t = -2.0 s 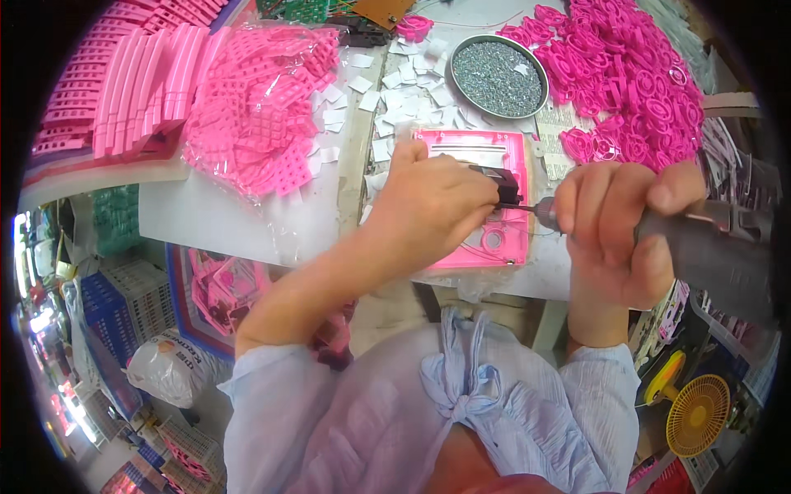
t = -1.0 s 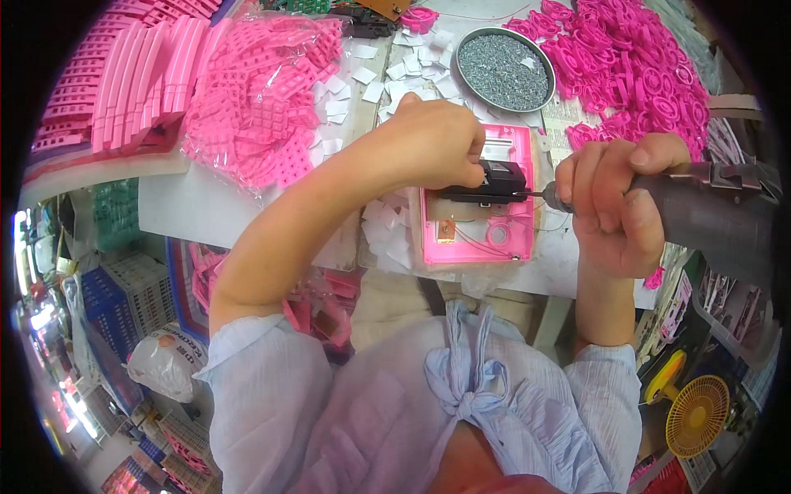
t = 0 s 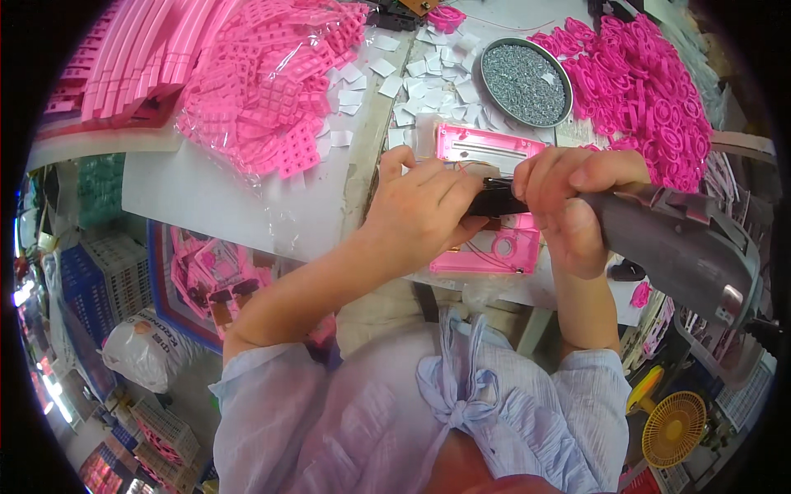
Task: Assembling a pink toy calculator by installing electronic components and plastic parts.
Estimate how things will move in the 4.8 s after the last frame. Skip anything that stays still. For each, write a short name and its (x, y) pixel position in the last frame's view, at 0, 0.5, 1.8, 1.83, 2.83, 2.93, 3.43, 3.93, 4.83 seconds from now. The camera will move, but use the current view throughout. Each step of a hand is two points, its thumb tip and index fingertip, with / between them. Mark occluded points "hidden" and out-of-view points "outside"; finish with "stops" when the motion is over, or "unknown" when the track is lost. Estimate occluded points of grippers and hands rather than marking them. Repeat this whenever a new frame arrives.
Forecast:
grey electric screwdriver: (655, 241) (637, 232) hidden hidden (684, 89) (692, 113) (694, 226) (649, 119) (705, 106)
pink panel with fitted circuit board: (489, 216) (489, 216) (489, 216) (489, 216) (489, 216) (489, 216) (489, 216) (489, 216) (230, 349)
black plastic roller mechanism: (492, 196) (485, 199) (493, 151) (493, 151) (533, 149) (533, 149) (533, 149) (533, 149) (220, 322)
magenta plastic knob: hidden hidden hidden hidden (621, 169) (621, 169) hidden hidden (583, 171)
left hand: (475, 222)/(481, 184) (481, 223)/(481, 203) (468, 215)/(463, 148) (469, 214)/(464, 148) (525, 82)/(516, 76) (533, 96)/(527, 92) (510, 194)/(521, 184) (494, 165)/(498, 141) (220, 328)/(213, 291)
right hand: (560, 207)/(584, 169) (502, 217)/(536, 165) (518, 166)/(517, 129) (516, 170)/(511, 134) (675, 74)/(654, 23) (672, 94)/(666, 49) (674, 218)/(678, 161) (574, 93)/(582, 90) (587, 164)/(591, 157)

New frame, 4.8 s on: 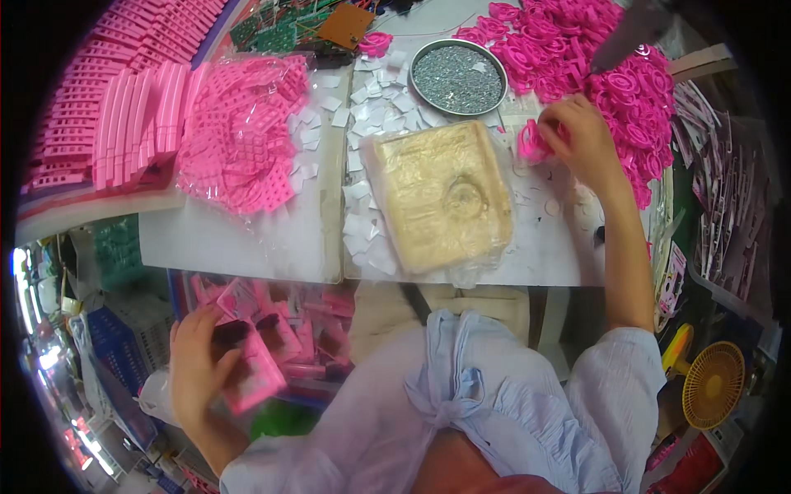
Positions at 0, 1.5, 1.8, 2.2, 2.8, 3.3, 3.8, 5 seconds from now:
magenta plastic knob: (534, 141) (487, 201) (487, 201) (487, 201) hidden hidden hidden hidden
pink panel with keypad grid: hidden (58, 176) (289, 208) (305, 153) (474, 118) (437, 131) (433, 149) (436, 158)
Hello Kitty printed face card: hidden hidden hidden (713, 159) (526, 175) (407, 178) (403, 185) (429, 171)
left hand: (237, 348)/(227, 316) (129, 133)/(119, 120) (259, 188)/(249, 151) (275, 203)/(271, 165) (449, 221)/(438, 172) (359, 195)/(329, 155) (403, 207)/(335, 151) (361, 183)/(381, 181)
right hand: (539, 134)/(541, 126) (586, 188)/(591, 178) (702, 174)/(705, 171) (708, 164)/(708, 164) (516, 240)/(529, 205) (460, 181)/(455, 124) (443, 215)/(445, 143) (470, 232)/(465, 168)

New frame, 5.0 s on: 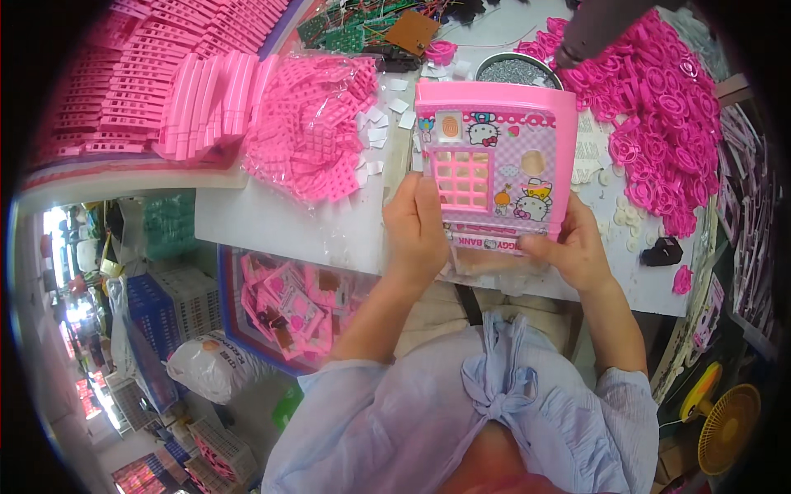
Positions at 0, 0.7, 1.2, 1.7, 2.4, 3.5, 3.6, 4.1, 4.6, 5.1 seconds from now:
grey electric screwdriver: (603, 22) (603, 22) (603, 22) (603, 22) (603, 22) (603, 22) (603, 22) (630, 57) (658, 101) (681, 156)
pink panel with keypad grid: (494, 167) (501, 202) (492, 205) stops
small white plastic disc: hidden hidden (601, 226) (525, 281) (518, 221) stops
left hand: (422, 183)/(441, 185) (446, 198)/(465, 177) (469, 272)/(503, 241) (521, 275)/(520, 282) (486, 246)/(492, 222) (485, 246)/(493, 222) (484, 247)/(494, 223) (509, 95)/(504, 94) (518, 97)/(505, 99) (529, 119)/(524, 114)
right hand: (521, 241)/(520, 180) (543, 221)/(530, 172) (614, 226)/(616, 209) (541, 293)/(540, 283) (533, 215)/(532, 204) (521, 210)/(522, 195) (523, 212)/(525, 198) (560, 190)/(568, 172) unknown

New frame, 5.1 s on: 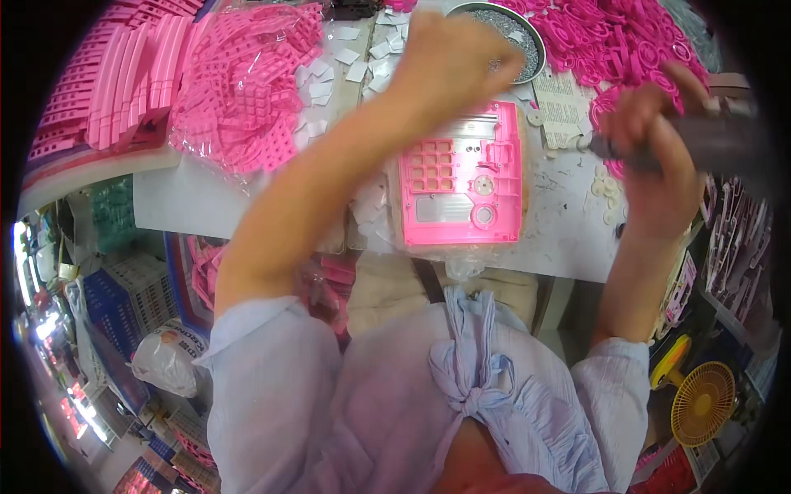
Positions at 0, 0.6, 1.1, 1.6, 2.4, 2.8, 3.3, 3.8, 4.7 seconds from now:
grey electric screwdriver: (692, 143) (648, 238) (647, 211) (643, 190) (693, 133) (726, 105) (733, 123) hidden hidden
left hand: (504, 75)/(498, 69) (483, 218)/(486, 202) (493, 209)/(494, 189) (478, 212)/(477, 189) (454, 196)/(469, 172) outside/(334, 0) (342, 29)/(350, 13) outside outside
right hand: (659, 139)/(642, 53) (595, 263)/(590, 180) (600, 217)/(587, 148) (577, 186)/(570, 132) (604, 124)/(587, 63) (665, 86)/(684, 68) (679, 113)/(703, 93) (664, 164)/(690, 138) (601, 181)/(602, 164)

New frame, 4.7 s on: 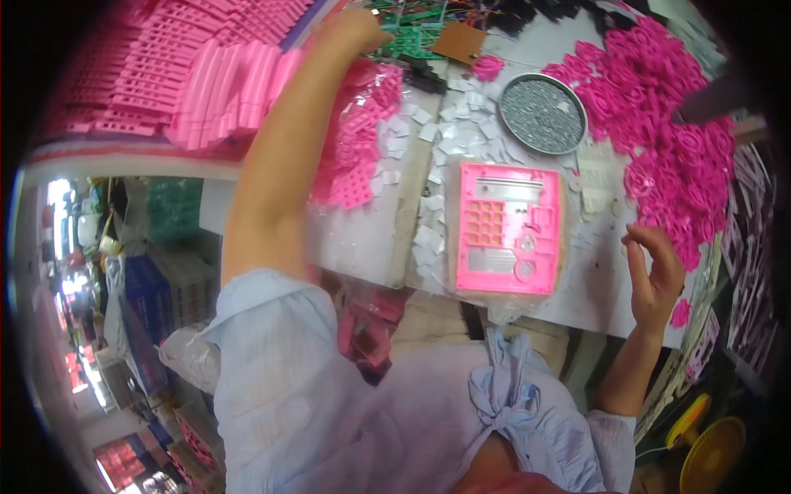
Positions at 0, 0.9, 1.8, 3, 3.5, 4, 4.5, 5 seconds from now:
pink rubber keypad: hidden (465, 204) (492, 227) stops
brown and green wired circuit board: hidden hidden hidden (431, 35) (429, 36) (483, 183) (463, 211) (469, 213)
left hand: (400, 41)/(382, 34) (448, 181)/(458, 184) (425, 262)/(439, 250) (425, 44)/(403, 34) outside (451, 228)/(441, 204) (471, 234)/(480, 214) (476, 245)/(491, 217)
right hand: (634, 246)/(636, 230) (498, 227)/(484, 214) (507, 214)/(510, 204) (479, 295)/(483, 222) (487, 291)/(486, 224) (528, 179)/(509, 151) (580, 175)/(557, 156) (556, 190)/(540, 180)

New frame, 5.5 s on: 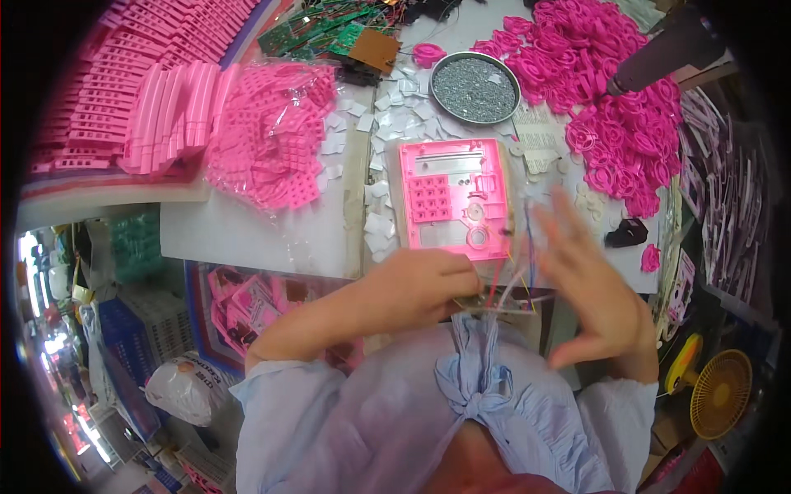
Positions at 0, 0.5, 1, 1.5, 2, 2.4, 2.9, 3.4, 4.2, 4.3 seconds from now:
grey electric screwdriver: (667, 54) (667, 54) (667, 54) (667, 54) (667, 54) (667, 54) (667, 54) (636, 43) (451, 174) (445, 180)
brown and green wired circuit board: (494, 304) (446, 208) (441, 198) stops
left hand: (459, 302)/(476, 290) (429, 303)/(433, 253) (394, 259)/(391, 234) (437, 266)/(433, 216) (431, 203)/(430, 185) (471, 85)/(464, 86) (466, 158)/(444, 165) (435, 226)/(438, 222) (446, 235)/(439, 210) (450, 244)/(439, 193)
right hand: (542, 327)/(537, 247) (453, 189)/(440, 180) (441, 183)/(434, 168) (450, 240)/(439, 199) (455, 255)/(456, 227) (455, 252)/(455, 234) (458, 254)/(452, 231) (628, 70)/(618, 44) (466, 209)/(473, 175) (461, 206)/(469, 176)

